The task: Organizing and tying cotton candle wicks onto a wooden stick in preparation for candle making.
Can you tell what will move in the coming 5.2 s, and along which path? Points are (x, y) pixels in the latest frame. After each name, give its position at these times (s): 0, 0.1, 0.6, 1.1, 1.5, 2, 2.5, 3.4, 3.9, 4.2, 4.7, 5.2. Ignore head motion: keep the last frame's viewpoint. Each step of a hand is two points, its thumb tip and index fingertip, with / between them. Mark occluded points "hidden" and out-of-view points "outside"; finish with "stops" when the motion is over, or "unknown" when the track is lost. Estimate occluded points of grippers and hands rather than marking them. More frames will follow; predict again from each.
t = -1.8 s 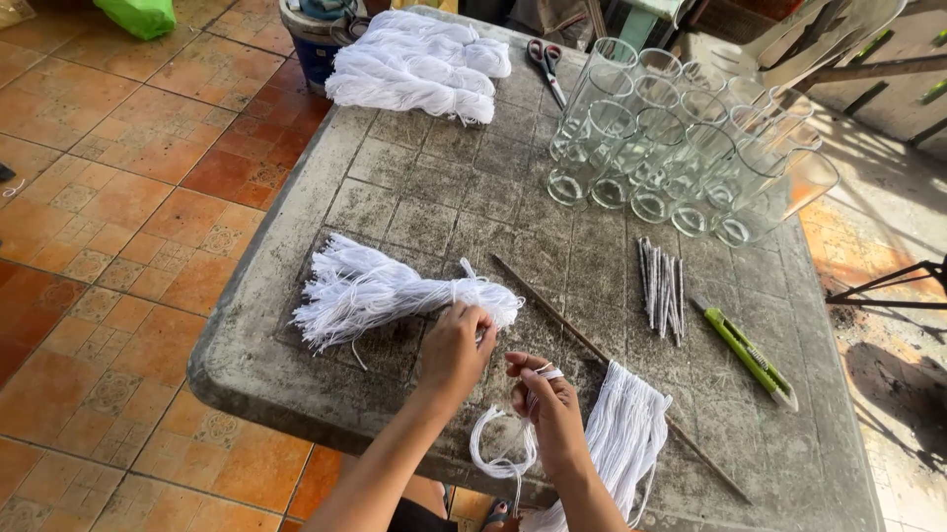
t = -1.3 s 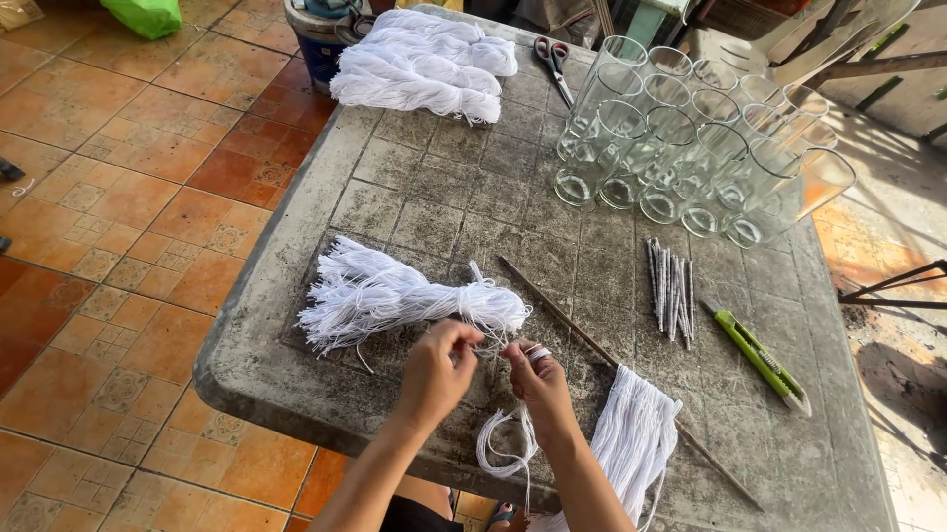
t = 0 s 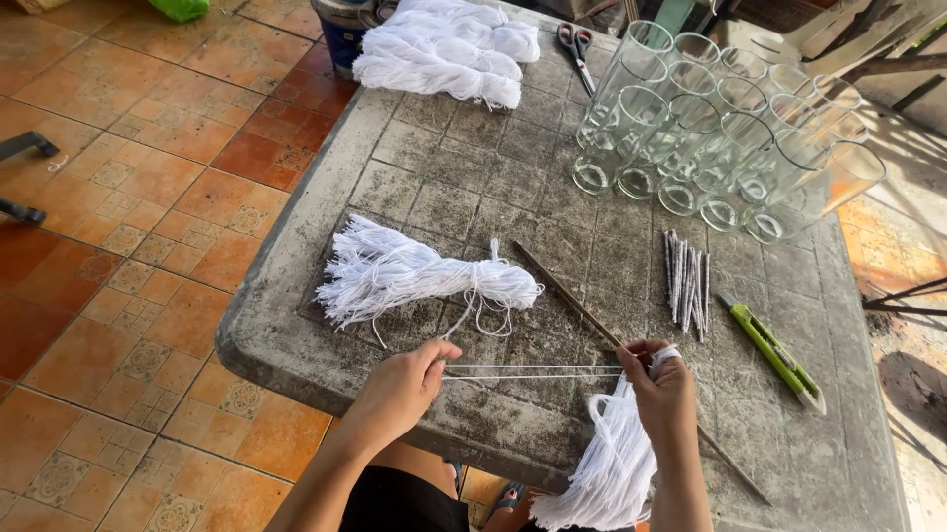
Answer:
small bunch of folded white wicks: (618, 402) (621, 402) (620, 401) (631, 384) (519, 394) (661, 387) (624, 381) (526, 345) (491, 332) (493, 362) (568, 389) (570, 381)
single white cotton wick: (533, 371) (530, 366) (529, 370) (501, 370) (564, 381) (532, 357) (526, 364) (483, 360) (473, 365) (439, 356) (440, 376) (449, 376)
left hand: (439, 367)/(455, 357) (429, 364)/(443, 356) (449, 358)/(445, 351) (415, 379)/(408, 362) (482, 393)/(482, 362) (428, 366)/(435, 353) (438, 343)/(439, 337) (468, 366)/(468, 351) (444, 375)/(435, 375) (397, 347)/(389, 353) (342, 346)/(335, 346) (355, 344)/(347, 342)
right hand: (621, 357)/(627, 364) (628, 350)/(634, 359) (624, 353)/(635, 353) (587, 361)/(597, 349) (474, 406)/(469, 395) (660, 361)/(676, 364) (619, 373)/(633, 376) (496, 369)/(499, 363) (459, 385)/(453, 331) (466, 388)/(472, 395) (567, 408)/(572, 406) (559, 393)/(560, 384)

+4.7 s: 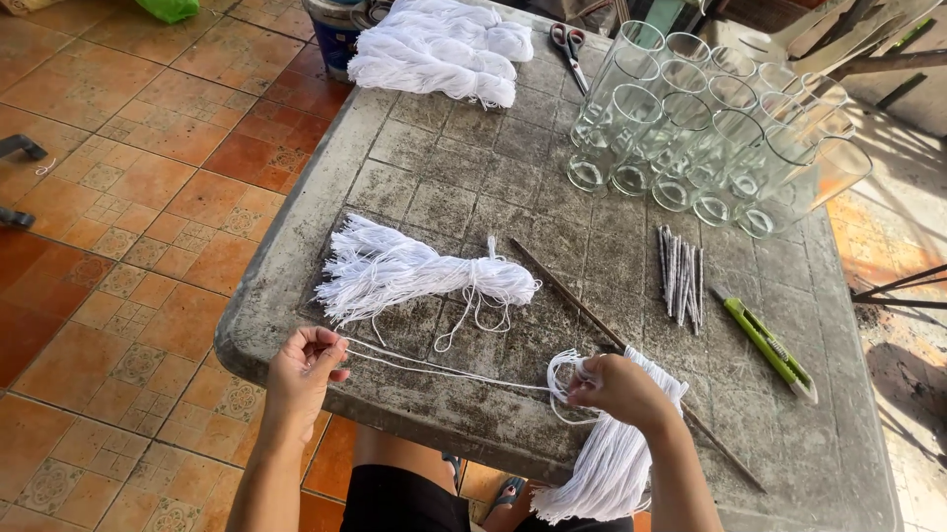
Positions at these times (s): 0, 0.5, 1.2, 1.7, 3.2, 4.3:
small bunch of folded white wicks: (567, 381) (569, 373) (565, 370) (563, 361) (568, 354) (586, 371)
single white cotton wick: (441, 371) (451, 370) (446, 365) (434, 358) (440, 359) (511, 366)
left hand: (343, 342)/(336, 343) (356, 340)/(349, 338) (471, 371)/(468, 365) (531, 381)/(526, 379) (532, 381)/(531, 377) (459, 361)/(456, 358)
right hand: (567, 400)/(571, 398) (559, 385)/(559, 376) (548, 393)/(547, 381) (546, 385)/(556, 390) (551, 356)/(528, 356) (608, 351)/(610, 379)

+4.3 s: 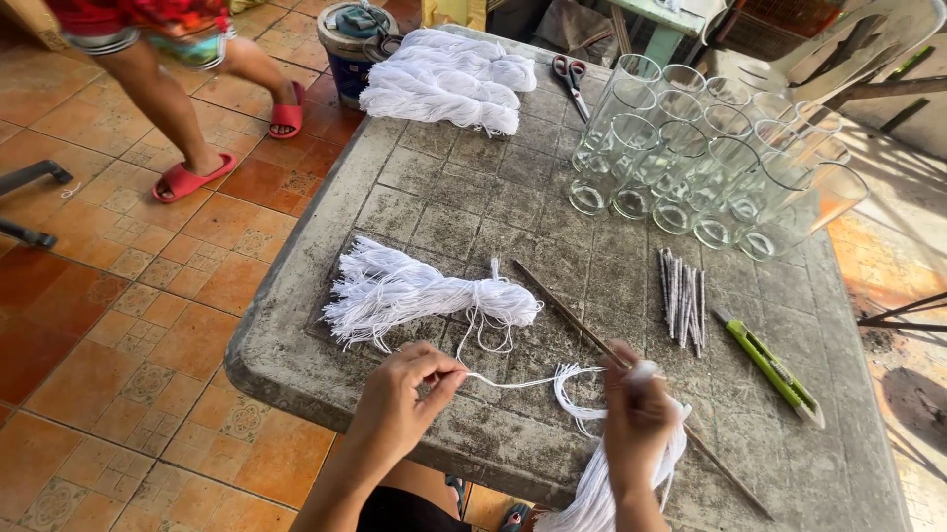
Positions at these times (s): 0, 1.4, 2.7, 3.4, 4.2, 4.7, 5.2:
small bunch of folded white wicks: (584, 390) (577, 423) (540, 426) (549, 422) (543, 395) (571, 398) (541, 400)
single white cotton wick: (511, 384) (536, 389) (517, 406) (524, 413) hidden hidden hidden
single white cotton wick: hidden (471, 339) (471, 339) (471, 339) (471, 339) (471, 339) (449, 336)
left hand: (459, 378)/(457, 376) (541, 437)/(522, 438) (498, 390)/(494, 388) (518, 409)/(510, 402) (525, 413)/(522, 405) (469, 414)/(464, 434) (474, 383)/(469, 384)
right hand: (606, 371)/(607, 398) (555, 392)/(560, 384) (539, 398)/(534, 403) (550, 398)/(523, 379) (571, 364)/(530, 349) (693, 353)/(674, 357) (480, 379)/(475, 394)

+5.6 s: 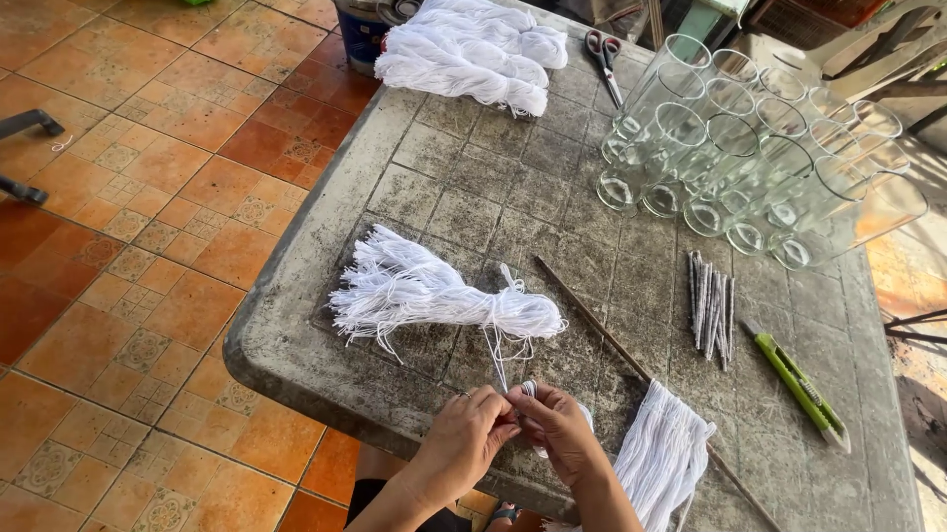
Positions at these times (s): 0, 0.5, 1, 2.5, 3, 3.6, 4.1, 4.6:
small bunch of folded white wicks: (550, 414) (583, 397) (689, 403) (558, 423) (635, 422) (541, 399) (556, 469) (556, 468)
single white cotton wick: (497, 362) (547, 359) (591, 418) (476, 417) (549, 403) (505, 469) outside (556, 488)
left hand: (516, 431)/(507, 424) (467, 311)/(480, 299) (502, 402)/(519, 386) (453, 390)/(469, 372) (447, 396)/(451, 394) (499, 448)/(511, 452) (532, 441)/(545, 423) (549, 451)/(533, 438)
right hand: (512, 398)/(512, 404) (575, 388)/(566, 376) (676, 390)/(666, 378) (489, 410)/(488, 398) (622, 371)/(634, 365) (509, 422)/(507, 409) (544, 446)/(550, 443) (549, 423)/(544, 409)

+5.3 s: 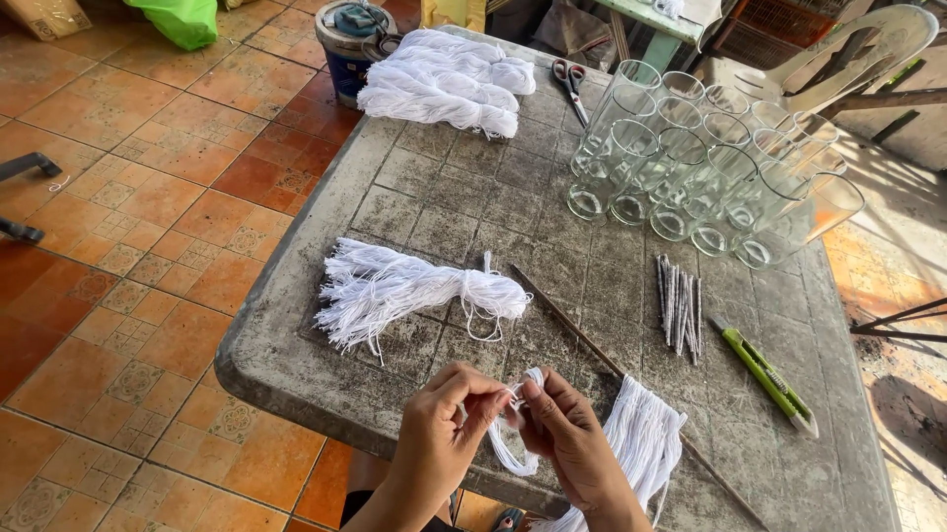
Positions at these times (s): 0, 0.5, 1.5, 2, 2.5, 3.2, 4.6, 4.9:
small bunch of folded white wicks: (512, 429) (512, 436) (509, 410) (579, 402) (525, 401) (599, 416) (560, 374) (546, 398)
single white cotton wick: hidden hidden hidden hidden (489, 313) (521, 435) (473, 376) (439, 380)
left hand: (503, 399)/(499, 400) (479, 382)/(489, 392) (500, 393)/(506, 380) (491, 433)/(476, 447) (467, 309)/(473, 302) (497, 314)/(511, 300) (405, 376)/(402, 369) (411, 391)/(406, 381)
right hand: (526, 389)/(531, 408) (516, 401)/(524, 414) (506, 405)/(498, 413) (663, 340)/(642, 342) (493, 300)/(496, 299) (618, 442)/(618, 443) (534, 368)/(537, 359) (451, 389)/(457, 382)

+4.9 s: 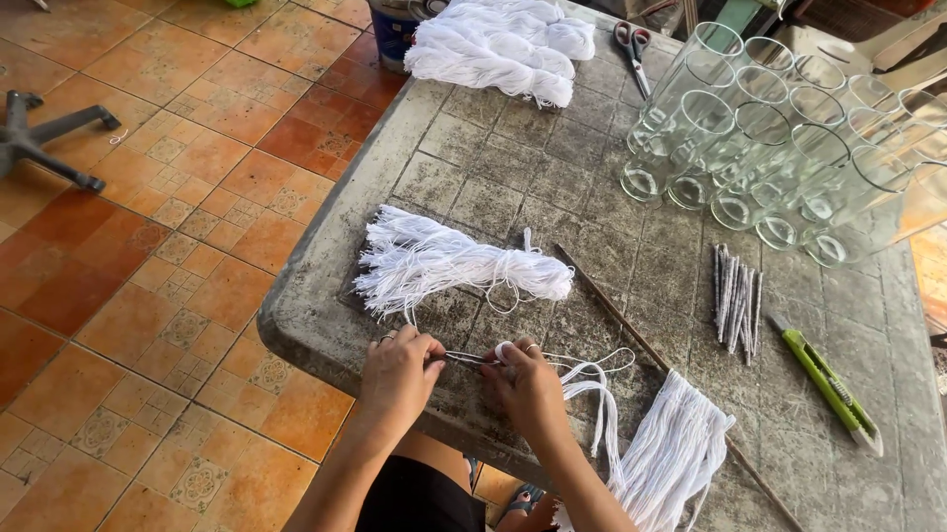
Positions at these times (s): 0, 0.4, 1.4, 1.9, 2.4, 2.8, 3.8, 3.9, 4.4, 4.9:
small bunch of folded white wicks: (584, 387) (586, 383) (587, 380) (551, 395) (544, 387) (546, 388) (546, 391) (545, 391) (626, 402) (585, 382)
single white cotton wick: (473, 359) (469, 361) (454, 357) (568, 363) (515, 391) (513, 384) (512, 381) (513, 380) (562, 362) (543, 389)
left hand: (444, 367)/(440, 357) (439, 366)/(433, 364) (410, 348)/(399, 339) (469, 373)/(463, 363) (514, 385)/(510, 387) (504, 375)/(508, 375) (503, 372)/(513, 370) (502, 369)/(513, 363) (474, 381)/(486, 382) (536, 395)/(544, 374)
right hand: (486, 369)/(492, 362) (488, 370)/(502, 371) (490, 370)/(502, 371) (474, 386)/(469, 367) (515, 398)/(512, 395) (514, 397)/(517, 408) (515, 397)/(513, 394) (515, 398)/(512, 394) (647, 351)/(652, 360) (538, 411)/(568, 416)

